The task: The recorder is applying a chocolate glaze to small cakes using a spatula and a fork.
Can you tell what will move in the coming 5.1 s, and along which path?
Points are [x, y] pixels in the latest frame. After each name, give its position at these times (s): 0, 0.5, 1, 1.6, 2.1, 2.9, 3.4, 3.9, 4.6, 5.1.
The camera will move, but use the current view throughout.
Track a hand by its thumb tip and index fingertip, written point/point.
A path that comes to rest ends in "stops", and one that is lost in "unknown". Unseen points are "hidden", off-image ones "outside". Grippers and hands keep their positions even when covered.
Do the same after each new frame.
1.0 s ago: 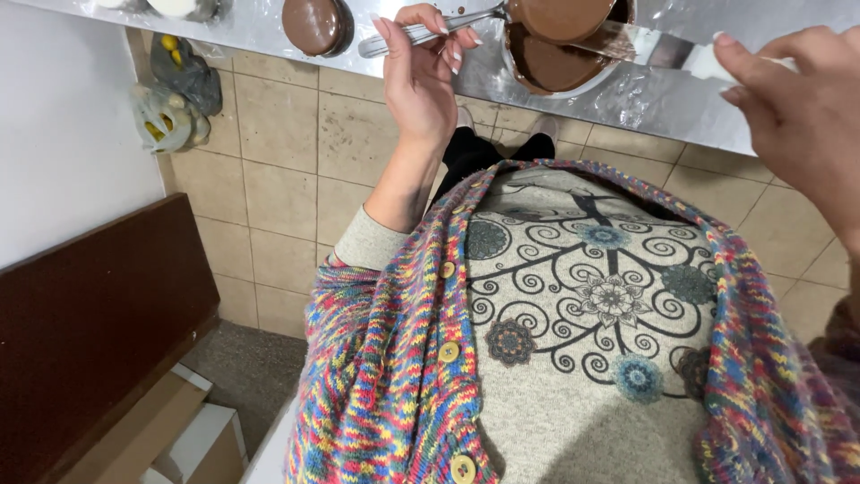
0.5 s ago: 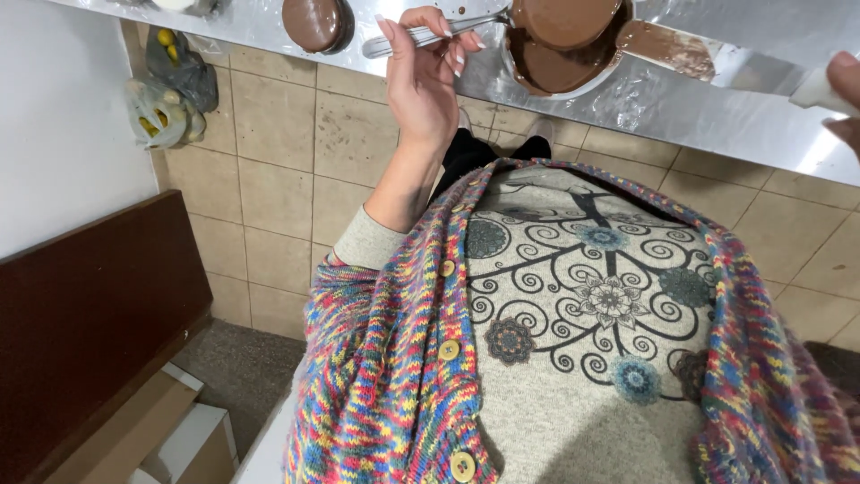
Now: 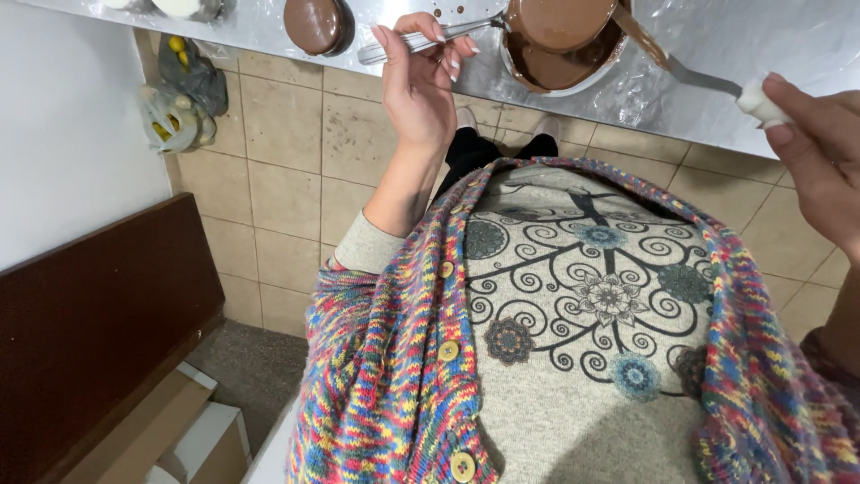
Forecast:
offset spatula with white handle: [685, 74] [663, 89] [645, 87] [644, 67] [744, 57] [666, 63] [645, 67] [660, 53] [709, 65] [681, 81]
round chocolate-glazed cake: [562, 16] [570, 16] [575, 18] [577, 20] [572, 21] [579, 24] [587, 30] [583, 24] [576, 20] [569, 18]
left hand: [373, 36]/[429, 35] [375, 33]/[433, 35] [378, 33]/[435, 34] [376, 32]/[434, 34] [374, 36]/[432, 38] [381, 39]/[438, 41] [387, 38]/[449, 46] [381, 31]/[441, 36] [377, 34]/[435, 35] [372, 37]/[429, 38]
right hand: [777, 125]/[773, 88] [750, 134]/[745, 92] [723, 126]/[719, 87] [714, 111]/[711, 80] [807, 80]/[779, 80] [726, 117]/[730, 77] [709, 113]/[704, 74] [748, 111]/[735, 77] [814, 77]/[783, 91] [775, 133]/[772, 93]

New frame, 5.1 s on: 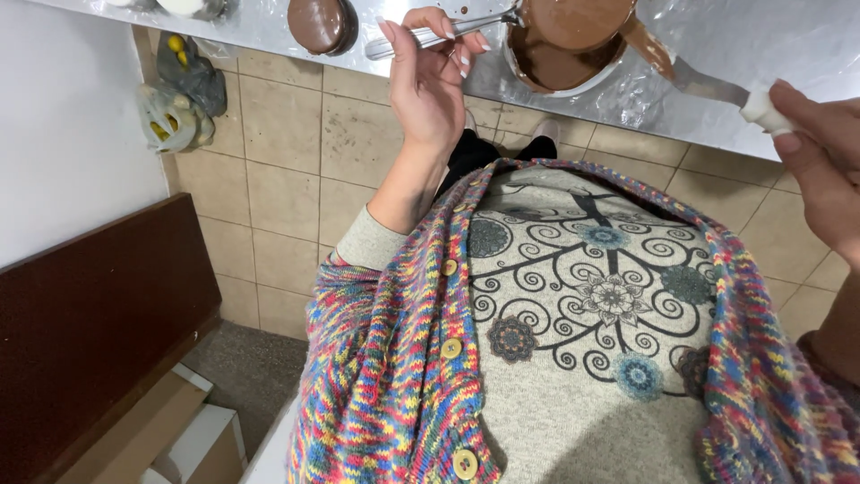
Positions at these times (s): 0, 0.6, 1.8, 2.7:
offset spatula with white handle: [692, 79] [658, 87] [758, 46] [731, 79]
right hand: [787, 133]/[784, 92] [744, 133]/[737, 91] [820, 79]/[801, 71] [827, 114]/[807, 108]

